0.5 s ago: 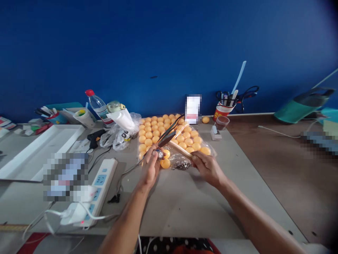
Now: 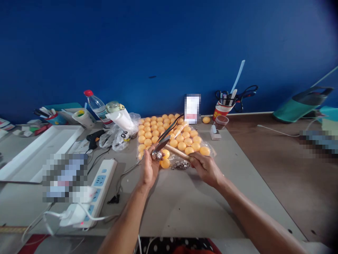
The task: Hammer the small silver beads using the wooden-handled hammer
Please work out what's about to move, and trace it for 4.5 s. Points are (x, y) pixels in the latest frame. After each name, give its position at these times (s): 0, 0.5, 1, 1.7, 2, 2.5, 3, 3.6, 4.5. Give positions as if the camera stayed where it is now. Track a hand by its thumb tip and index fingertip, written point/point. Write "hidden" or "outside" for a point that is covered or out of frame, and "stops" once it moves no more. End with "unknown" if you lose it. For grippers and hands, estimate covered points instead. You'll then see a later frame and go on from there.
wooden-handled hammer: (186, 157) (185, 158) (186, 157) (186, 157) (187, 157) (192, 149) (195, 149) (196, 148) (199, 153)
yellow ball with silver metal cap: (157, 155) (157, 156) (157, 155) (153, 148) (153, 148) (153, 149) (156, 151) (156, 154) (166, 157)
left hand: (146, 148)/(159, 147) (145, 147)/(159, 147) (147, 146)/(159, 146) (157, 150)/(156, 144) (151, 146)/(157, 146) (150, 147)/(158, 149) (157, 154)/(158, 146) (151, 146)/(162, 151) (163, 153)/(169, 152)
right hand: (191, 159)/(191, 165) (190, 159)/(190, 165) (191, 159)/(188, 163) (191, 159)/(188, 161) (192, 158)/(189, 161) (195, 152)/(193, 150) (196, 151)/(196, 149) (198, 150)/(197, 148) (184, 166)/(179, 157)

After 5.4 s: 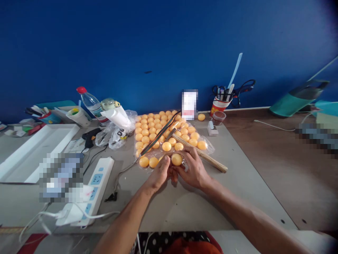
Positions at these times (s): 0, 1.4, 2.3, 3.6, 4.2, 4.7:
left hand: (168, 158)/(173, 155) (178, 162)/(178, 159) (176, 163)/(179, 157) (179, 167)/(182, 164) (176, 162)/(182, 161) (173, 158)/(179, 163)

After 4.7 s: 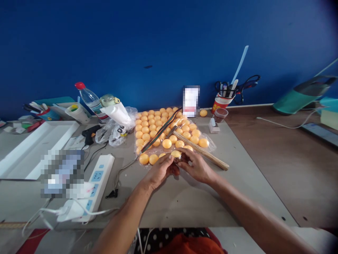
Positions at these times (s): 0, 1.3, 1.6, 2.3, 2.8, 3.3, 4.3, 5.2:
left hand: (174, 155)/(180, 161) (182, 162)/(180, 156) (182, 163)/(180, 156) (184, 166)/(181, 154) (185, 167)/(183, 153) (187, 168)/(186, 155) (183, 167)/(182, 154) (183, 166)/(182, 151)
right hand: (180, 163)/(175, 151) (179, 158)/(180, 164) (178, 158)/(180, 163) (185, 150)/(180, 164) (180, 156)/(179, 165) (179, 157)/(181, 165) (179, 155)/(182, 163) (179, 153)/(180, 163)

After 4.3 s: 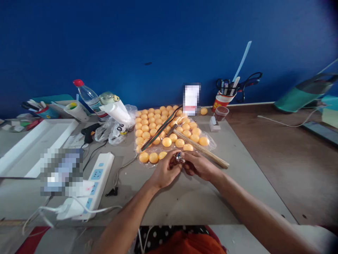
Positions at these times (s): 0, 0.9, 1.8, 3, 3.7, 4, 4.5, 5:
left hand: (183, 165)/(182, 152) (183, 164)/(182, 149) (182, 161)/(181, 152) (178, 156)/(177, 150) (178, 158)/(174, 149) (172, 155)/(171, 148) (170, 155)/(170, 148) (173, 154)/(172, 149)
right hand: (180, 153)/(182, 162) (180, 151)/(180, 161) (179, 151)/(180, 163) (181, 159)/(177, 148) (182, 158)/(179, 148) (183, 156)/(179, 146) (180, 157)/(178, 149) (179, 158)/(177, 148)

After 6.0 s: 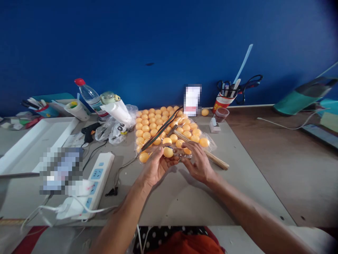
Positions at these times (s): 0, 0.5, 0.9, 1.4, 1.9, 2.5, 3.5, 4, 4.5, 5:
yellow ball with silver metal cap: (168, 152) (164, 151) (162, 150) (161, 149) (164, 147) (171, 157) (163, 154) (162, 157) (154, 148) (153, 147)
left hand: (164, 146)/(171, 147) (166, 148)/(169, 148) (162, 146)/(162, 145) (161, 146)/(160, 145) (168, 150)/(165, 139) (176, 160)/(175, 149) (168, 154)/(165, 148) (168, 153)/(170, 154) (162, 147)/(157, 142) (147, 139)/(158, 142)
right hand: (182, 158)/(181, 145) (182, 157)/(181, 145) (190, 149)/(188, 141) (189, 151)/(186, 143) (188, 152)/(185, 143) (188, 153)/(184, 145) (192, 149)/(187, 143) (193, 147)/(190, 141) (196, 149)/(192, 143) (196, 149)/(193, 145)

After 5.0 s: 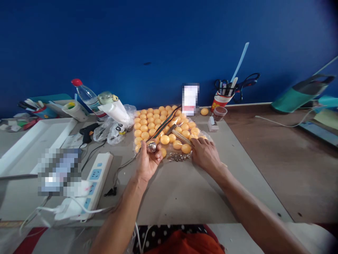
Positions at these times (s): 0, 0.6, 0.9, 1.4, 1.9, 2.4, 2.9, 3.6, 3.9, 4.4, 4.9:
wooden-handled hammer: (195, 146) (195, 135) (196, 141) (183, 156) stops
right hand: (194, 148)/(192, 144) (197, 141)/(194, 132) (194, 146)/(194, 135) (183, 161)/(179, 158) (181, 162)/(176, 157) (182, 159)/(179, 159) (180, 162)/(180, 163) (179, 163)/(185, 168) stops

